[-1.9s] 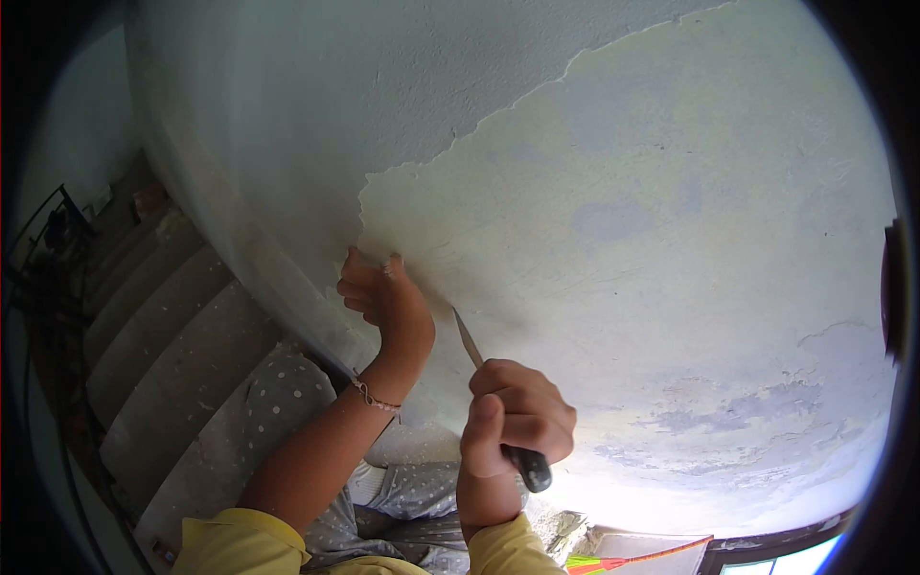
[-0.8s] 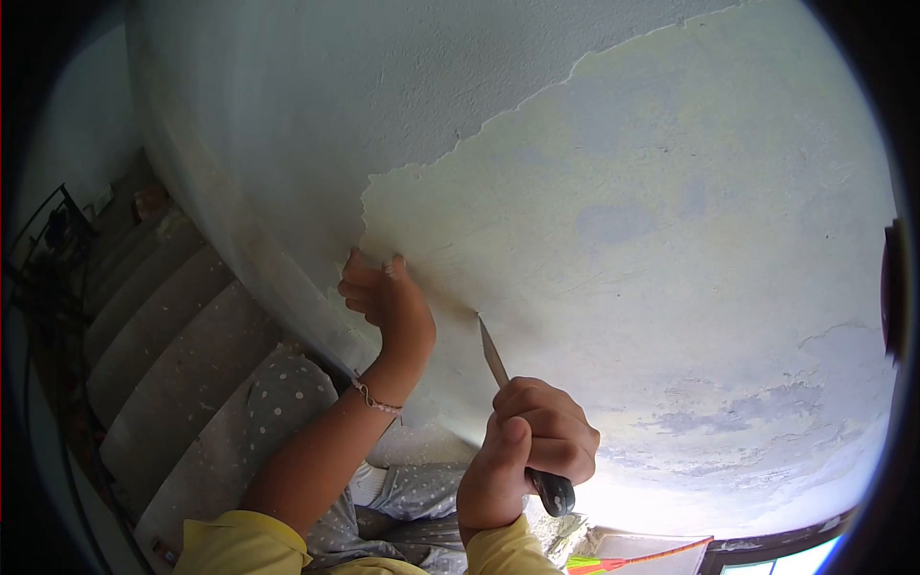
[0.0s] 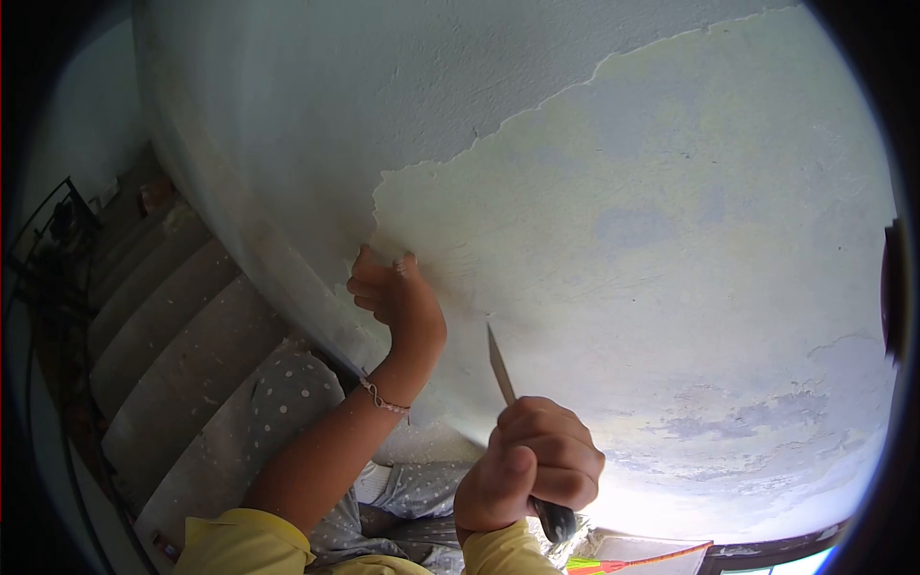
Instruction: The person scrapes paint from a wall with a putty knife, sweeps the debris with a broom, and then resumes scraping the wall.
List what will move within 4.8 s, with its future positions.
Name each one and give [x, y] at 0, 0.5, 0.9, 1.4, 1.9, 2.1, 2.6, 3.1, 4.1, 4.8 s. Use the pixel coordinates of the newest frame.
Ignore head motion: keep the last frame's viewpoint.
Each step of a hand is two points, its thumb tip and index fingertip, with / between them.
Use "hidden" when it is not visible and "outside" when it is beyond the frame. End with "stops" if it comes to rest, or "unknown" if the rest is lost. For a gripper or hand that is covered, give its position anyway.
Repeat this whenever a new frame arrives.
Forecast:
putty knife with black handle: [509, 394] [516, 396] [515, 394] [494, 371] [497, 398] [497, 382] [497, 380] [507, 377] [489, 379] [488, 380]
right hand: [511, 436]/[522, 467] [518, 447]/[528, 464] [512, 440]/[517, 466] [501, 413]/[509, 443] [476, 444]/[491, 477] [467, 426]/[478, 460] [451, 420]/[464, 458] [458, 412]/[468, 447] [476, 429]/[479, 459] [481, 437]/[485, 459]

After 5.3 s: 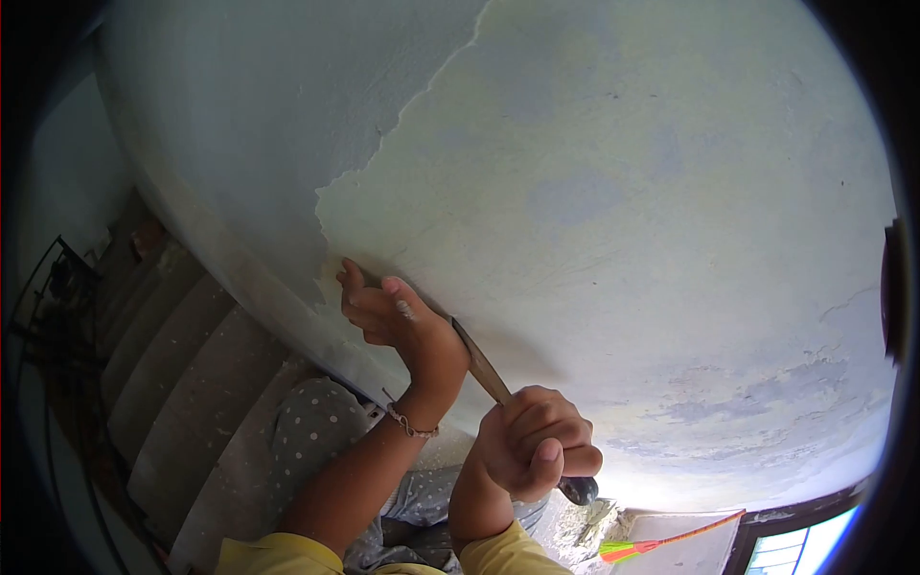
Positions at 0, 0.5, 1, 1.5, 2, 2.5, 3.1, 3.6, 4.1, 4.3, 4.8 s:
putty knife with black handle: [497, 391] [510, 384] [514, 394] [531, 383] [534, 390] [554, 438] [535, 385] [507, 372] [500, 406] [497, 379] [498, 390]
left hand: [388, 280]/[354, 265] [387, 285]/[353, 269] [398, 289]/[362, 268] [399, 290]/[356, 268] [405, 290]/[367, 267] [382, 287]/[363, 269] [407, 287]/[372, 270] [406, 287]/[372, 268] [419, 297]/[380, 266] stops
right hand: [553, 437]/[550, 458] [545, 429]/[544, 449] [532, 452]/[533, 468] [565, 404]/[560, 427] [554, 435]/[558, 455] [538, 412]/[538, 438] [542, 423]/[546, 448] [559, 404]/[552, 426] [506, 472]/[507, 486] [520, 431]/[524, 450] [523, 449]/[521, 469]

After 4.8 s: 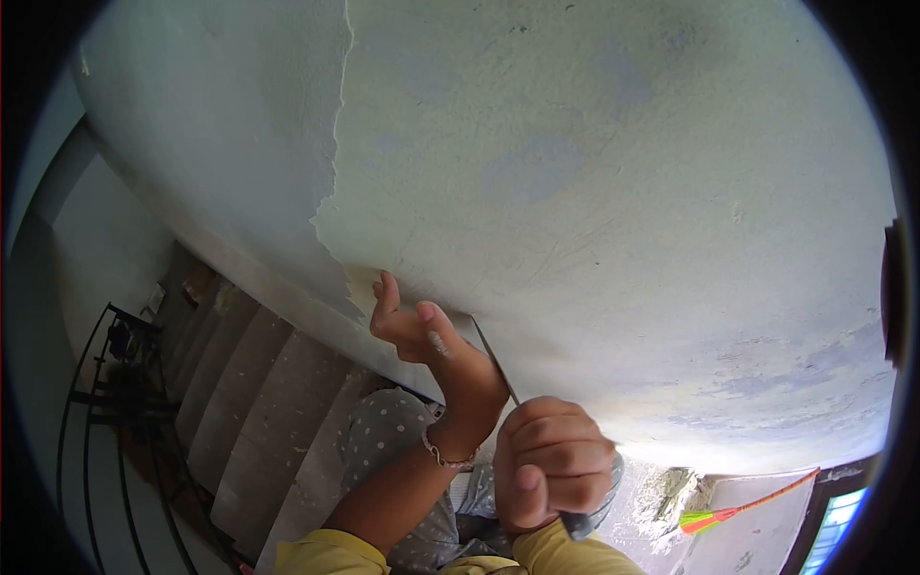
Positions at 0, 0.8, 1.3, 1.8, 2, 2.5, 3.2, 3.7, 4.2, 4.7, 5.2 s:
left hand: [420, 310]/[396, 280] [421, 321]/[407, 286] [411, 317]/[402, 282] [418, 316]/[407, 286] [424, 319]/[414, 290] [427, 315]/[415, 286] [424, 315]/[413, 288] [427, 311]/[412, 285] [424, 306]/[408, 289] [424, 310]/[412, 293] [442, 312]/[424, 293]
right hand: [540, 461]/[548, 477] [511, 472]/[522, 490] [517, 453]/[528, 473] [514, 461]/[526, 478] [521, 459]/[524, 477] [529, 465]/[534, 478] [532, 439]/[535, 463] [531, 448]/[538, 469] [541, 432]/[546, 455] [552, 421]/[553, 440] [525, 468]/[535, 481]

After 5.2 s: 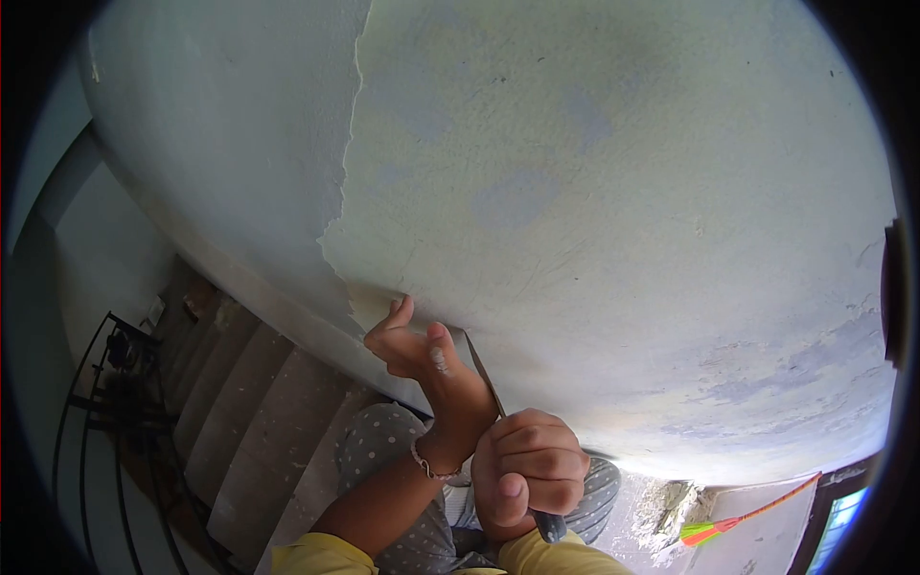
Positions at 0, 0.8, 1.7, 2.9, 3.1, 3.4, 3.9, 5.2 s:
putty knife with black handle: [500, 410] [512, 408] [549, 414] [537, 411] [531, 396] [533, 412] [574, 446] [666, 543]
left hand: [429, 323]/[416, 307] [443, 328]/[416, 305] [467, 333]/[430, 310] [452, 333]/[424, 310] [445, 330]/[420, 308] [447, 332]/[422, 310] [433, 306]/[372, 281] [616, 413]/[639, 384]
right hand: [506, 467]/[516, 480] [522, 461]/[533, 472] [551, 468]/[557, 481] [557, 460]/[551, 476] [556, 438]/[550, 457] [553, 463]/[544, 476] [600, 476]/[592, 488] [697, 530]/[681, 542]

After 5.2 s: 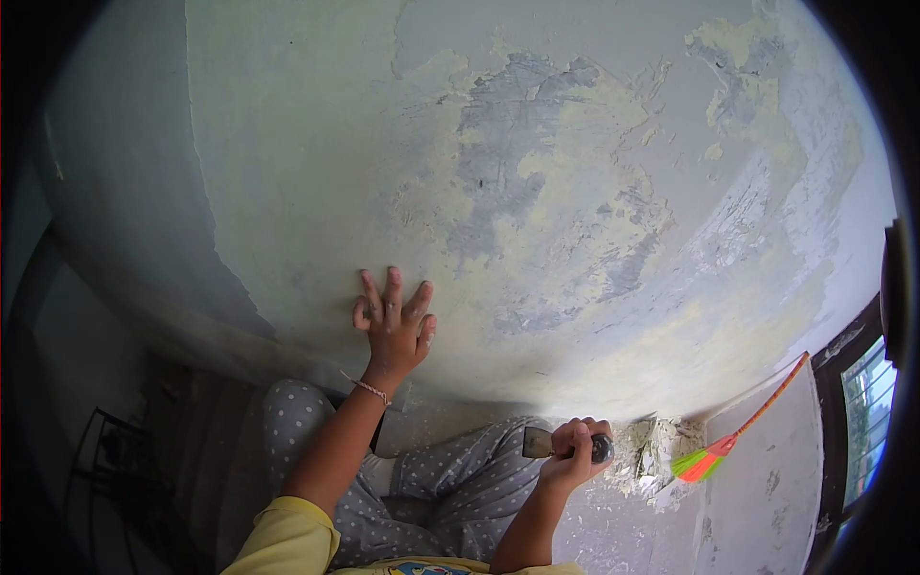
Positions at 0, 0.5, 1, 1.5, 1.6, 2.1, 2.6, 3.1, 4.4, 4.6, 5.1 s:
putty knife with black handle: [553, 444] [549, 447] [496, 388] [399, 310] [399, 309] [386, 298] [361, 314] [362, 300] [364, 302] [370, 301] [375, 305]
left hand: [429, 316]/[421, 278] [420, 321]/[413, 282] [345, 288]/[307, 255] [341, 281]/[294, 252] stops
right hand: [587, 423]/[579, 443] [592, 437]/[563, 454] [559, 444]/[549, 452] [421, 332]/[448, 355] [426, 275]/[441, 312] [416, 294]/[434, 337] [370, 341]/[407, 366] [361, 317]/[404, 343] [374, 317]/[408, 345] [384, 309]/[412, 343] [389, 309]/[422, 343]

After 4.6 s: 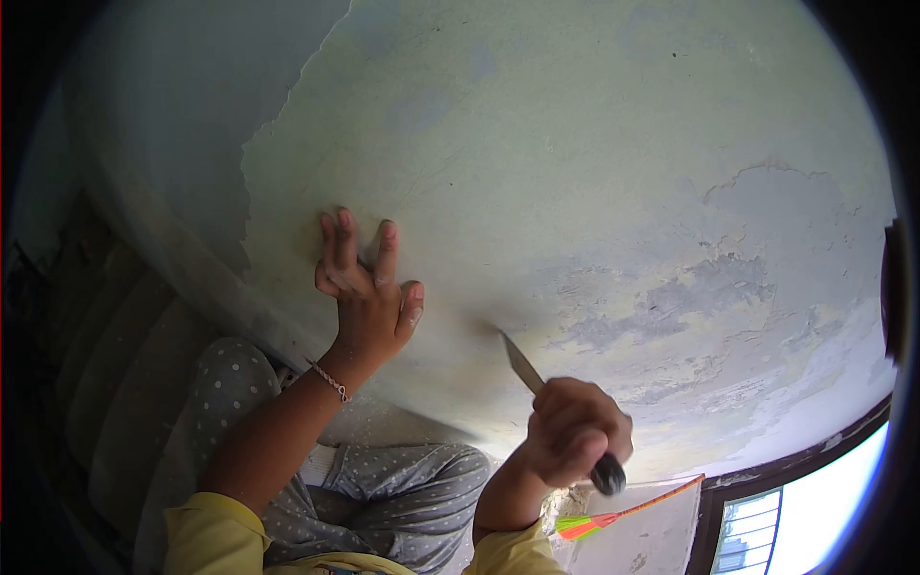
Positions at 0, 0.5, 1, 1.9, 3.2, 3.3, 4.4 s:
putty knife with black handle: [536, 385] [532, 386] [543, 408] [545, 410] [515, 426] [530, 434] [457, 411]
right hand: [604, 432]/[569, 445] [601, 429]/[569, 443] [606, 467]/[573, 472] [598, 473]/[580, 478] [488, 469]/[493, 469] [504, 476]/[508, 475] [410, 428]/[419, 423]

